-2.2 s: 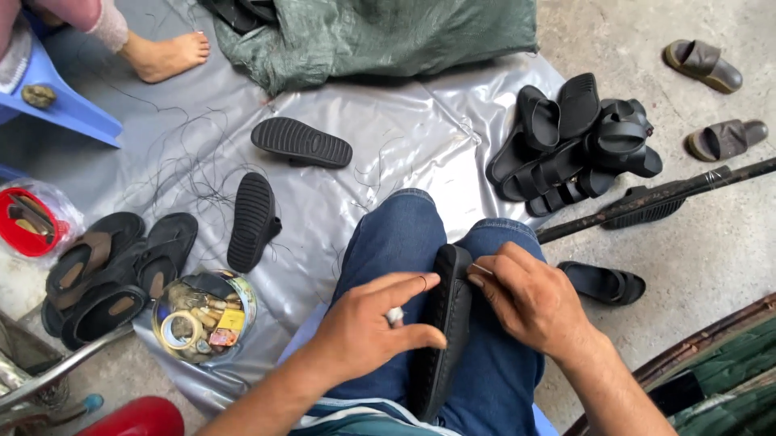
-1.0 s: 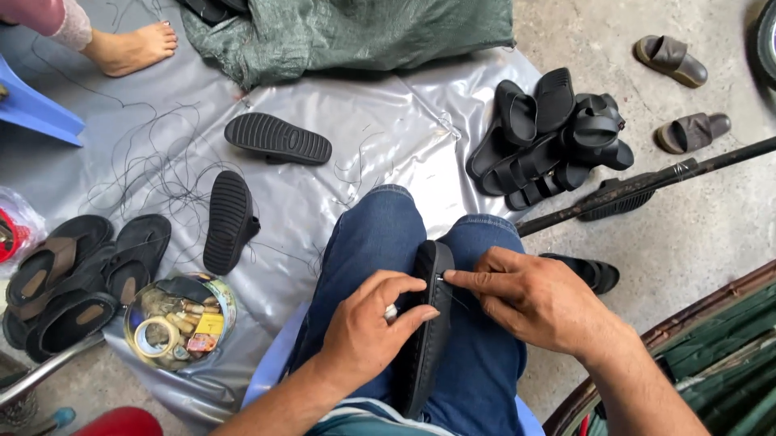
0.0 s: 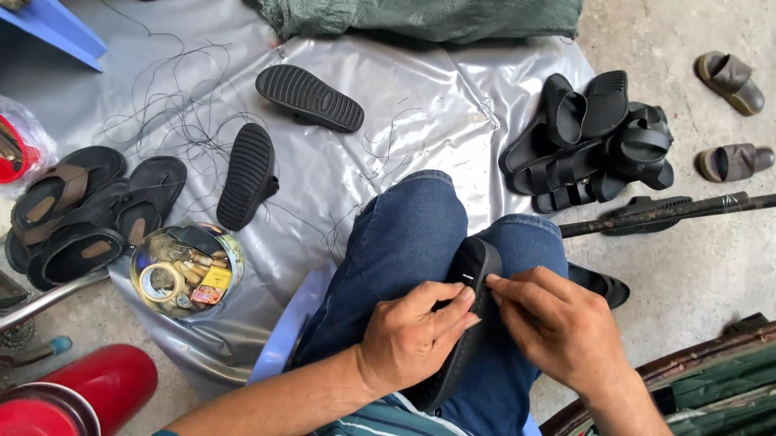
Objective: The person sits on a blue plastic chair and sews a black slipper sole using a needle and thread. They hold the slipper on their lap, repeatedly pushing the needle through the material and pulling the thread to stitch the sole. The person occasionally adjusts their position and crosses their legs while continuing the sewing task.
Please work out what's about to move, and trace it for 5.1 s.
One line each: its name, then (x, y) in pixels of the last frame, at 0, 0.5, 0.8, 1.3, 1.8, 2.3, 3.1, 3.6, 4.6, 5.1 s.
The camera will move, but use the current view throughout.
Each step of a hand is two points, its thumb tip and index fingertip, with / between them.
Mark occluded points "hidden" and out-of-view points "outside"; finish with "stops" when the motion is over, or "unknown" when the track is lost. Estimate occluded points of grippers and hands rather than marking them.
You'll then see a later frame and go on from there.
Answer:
black slipper with ribbed sole: (456, 325) (452, 326) (447, 328) (451, 331) (451, 327) (459, 340) (459, 340) (448, 346) stops
metal sewing awl needle: (470, 279) (468, 275) (470, 273) (481, 284) (491, 295) (503, 283) (507, 281) (478, 290) (469, 280) (467, 279)
left hand: (471, 317)/(473, 294) (447, 321)/(463, 311) (451, 299)/(469, 266) (483, 302)/(492, 290) (457, 306)/(464, 302) (436, 347)/(449, 361) (332, 239)/(340, 215) (455, 339)/(455, 298) (408, 300)/(417, 294) (439, 281)/(450, 256)
right hand: (507, 300)/(495, 285) (506, 308)/(487, 283) (499, 309)/(479, 281) (565, 335)/(522, 282) (490, 308)/(497, 307) (494, 295)/(495, 284) (548, 320)/(513, 281) (527, 326)/(485, 299) (503, 310)/(494, 289) (498, 311)/(486, 288)

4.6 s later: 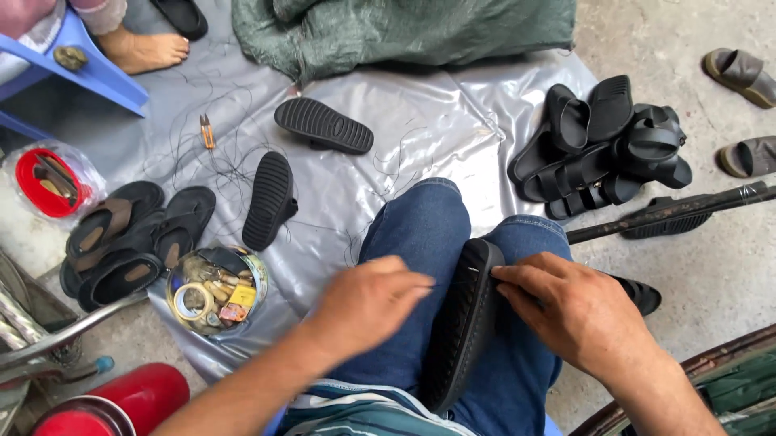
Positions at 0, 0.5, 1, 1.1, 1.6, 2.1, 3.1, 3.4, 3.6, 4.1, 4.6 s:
metal sewing awl needle: (477, 270) (474, 268) (489, 274) (492, 275) (507, 282) (507, 268) (495, 275) (490, 271) (486, 269) (474, 272) (474, 267)
left hand: (419, 290)/(428, 284) (447, 270)/(455, 246) (480, 301)/(493, 265) (494, 298)/(503, 268) (467, 303)/(469, 297) (443, 320)/(452, 328) (354, 231)/(363, 211) (460, 300)/(480, 247) (465, 303)/(484, 250) (469, 308)/(485, 255) (430, 319)/(432, 318)
right hand: (510, 296)/(502, 277) (506, 297)/(493, 275) (578, 313)/(533, 265) (572, 313)/(528, 264) (493, 299)/(504, 297) (507, 280)/(501, 266) (532, 312)/(501, 275) (532, 312)/(496, 278) (525, 307)/(497, 276) (507, 299)/(494, 276) (504, 296)/(492, 275)

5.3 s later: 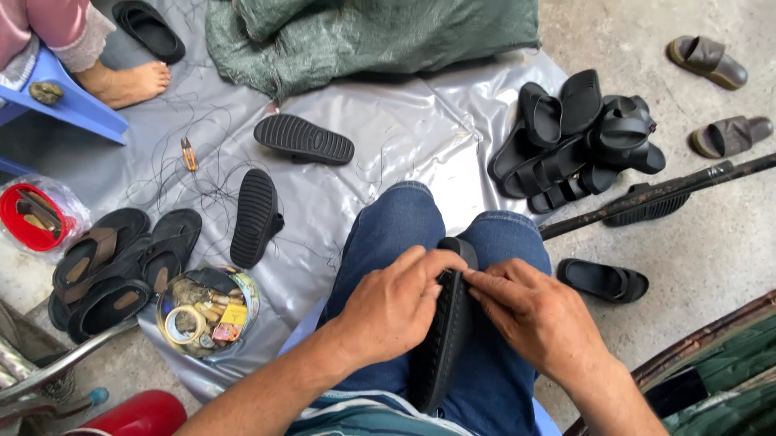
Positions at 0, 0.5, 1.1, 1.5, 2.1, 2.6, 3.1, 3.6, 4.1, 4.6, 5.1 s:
black slipper with ribbed sole: (441, 327) (441, 321) (442, 326) (449, 323) (476, 339) (510, 351) (611, 343) (611, 343) (513, 322) (509, 317) (490, 317)
metal sewing awl needle: hidden hidden (500, 280) (489, 267) (487, 283) (507, 298) (585, 376) (621, 412) (605, 374) (576, 309) (574, 302)
red thread snips: hidden hidden hidden hidden (629, 431) (629, 431) (629, 431) (606, 392) (586, 358) (540, 323) (537, 313)
black sewing thread: hidden (487, 268) hidden hidden hidden hidden (364, 256) (493, 286) (491, 274) (489, 262) (482, 262)
left hand: (428, 294)/(458, 266) (451, 291)/(460, 249) (453, 245)/(446, 255) (431, 252)/(430, 257) (444, 318)/(444, 259) (437, 305)/(451, 271) (315, 232)/(311, 208) (470, 316)/(468, 319) (488, 291)/(478, 257) (476, 271)/(481, 260) (472, 279)/(473, 260)
right hand: (480, 300)/(469, 278) (548, 311)/(506, 268) (488, 303)/(491, 276) (480, 275)/(489, 275) (476, 286)/(478, 282) (495, 294)/(495, 287) (669, 405)/(659, 404) (620, 422)/(626, 421) (599, 347)/(590, 327) (546, 314)/(532, 295) (545, 307)/(528, 287)

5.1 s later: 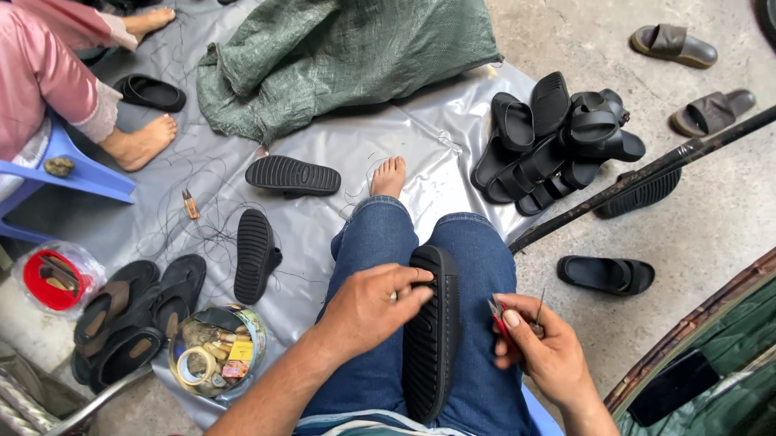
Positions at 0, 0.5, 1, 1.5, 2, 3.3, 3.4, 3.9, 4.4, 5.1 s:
black slipper with ribbed sole: (430, 333) (407, 336) (409, 337) (439, 342) (379, 344) (395, 286) (396, 288) stops
metal sewing awl needle: (538, 310) (450, 272) (436, 269) hidden hidden (415, 346) (415, 349) (415, 355) (417, 357) (409, 348)
red thread snips: (501, 325) (449, 283) (445, 279) hidden hidden hidden hidden hidden hidden hidden
left hand: (424, 298)/(427, 279) (410, 289)/(410, 288) (418, 287)/(422, 284) (435, 263)/(429, 237) (349, 263)/(350, 247) (394, 373)/(393, 328) (396, 375)/(394, 329) (400, 380)/(396, 325) (405, 382)/(404, 331) (327, 308)/(349, 275)
right hand: (510, 318)/(495, 299) (455, 298)/(457, 276) (448, 297)/(457, 281) (599, 371)/(611, 343) (619, 408)/(622, 394) (454, 373)/(422, 347) (458, 374)/(420, 348) (461, 380)/(421, 356) (444, 372)/(422, 356) (424, 342)/(412, 312)

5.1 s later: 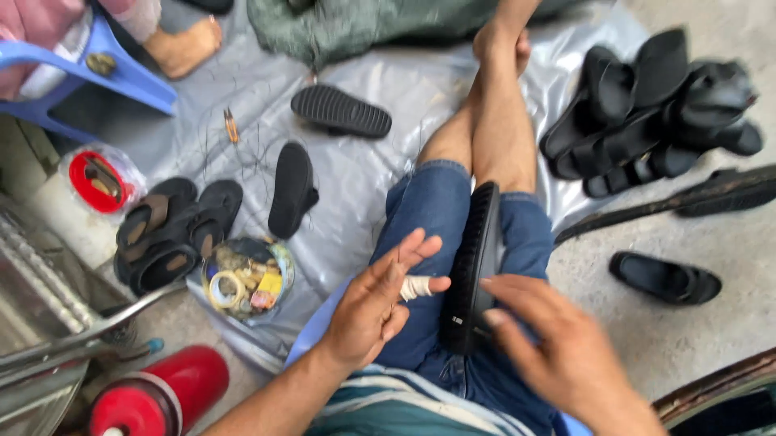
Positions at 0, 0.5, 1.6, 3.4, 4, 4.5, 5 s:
black slipper with ribbed sole: (473, 266) (473, 266) (473, 266) (473, 266) (458, 268) (450, 270) (464, 257)
metal sewing awl needle: (478, 325) hidden (461, 323) (554, 326) hidden hidden hidden
black sewing thread: hidden hidden (426, 297) (326, 314) hidden hidden hidden
left hand: (397, 268)/(420, 235) (429, 297)/(450, 298) (395, 285)/(404, 276) (67, 167)/(63, 143) (463, 346)/(439, 270) (448, 355)/(431, 276) (451, 356)/(448, 298)
right hand: (496, 322)/(487, 288) (454, 319)/(438, 312) (477, 344)/(472, 319) (551, 347)/(544, 339) (511, 167)/(522, 171) (518, 147)/(517, 144) (562, 327)/(568, 280)

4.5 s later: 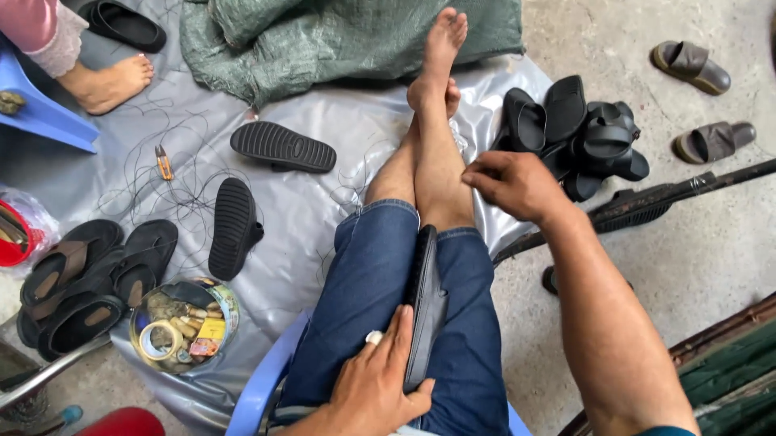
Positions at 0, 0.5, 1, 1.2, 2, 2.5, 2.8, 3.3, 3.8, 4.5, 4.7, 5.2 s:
black slipper with ribbed sole: (423, 305) (437, 292) (435, 292) (432, 290) (434, 289) (433, 290) (436, 291) (440, 289) (436, 294) (434, 292) (435, 288) (439, 288)
metal sewing awl needle: hidden hidden hidden (440, 350) (436, 347) (437, 350) (439, 354) (437, 346) (450, 355) (470, 368) (475, 372) (453, 360)
left hand: (426, 387)/(403, 310) (431, 389)/(423, 331) (424, 382)/(420, 349) (424, 383)/(416, 350) (422, 384)/(416, 352) (426, 384)/(426, 357) (428, 385)/(431, 357) (382, 374)/(388, 369) (407, 355)/(407, 330) (430, 369)/(439, 345) (434, 357)/(438, 355) (420, 382)/(429, 374)
right hand: (474, 181)/(472, 178) (528, 346)/(529, 301) (454, 404)/(449, 378) (480, 381)/(449, 350) (480, 377)/(443, 348) (471, 375)/(444, 354) (466, 372)/(446, 354) (473, 370)/(455, 350) (459, 380)/(442, 356) (514, 393)/(475, 350) (475, 387)/(464, 335) (450, 380)/(453, 383)

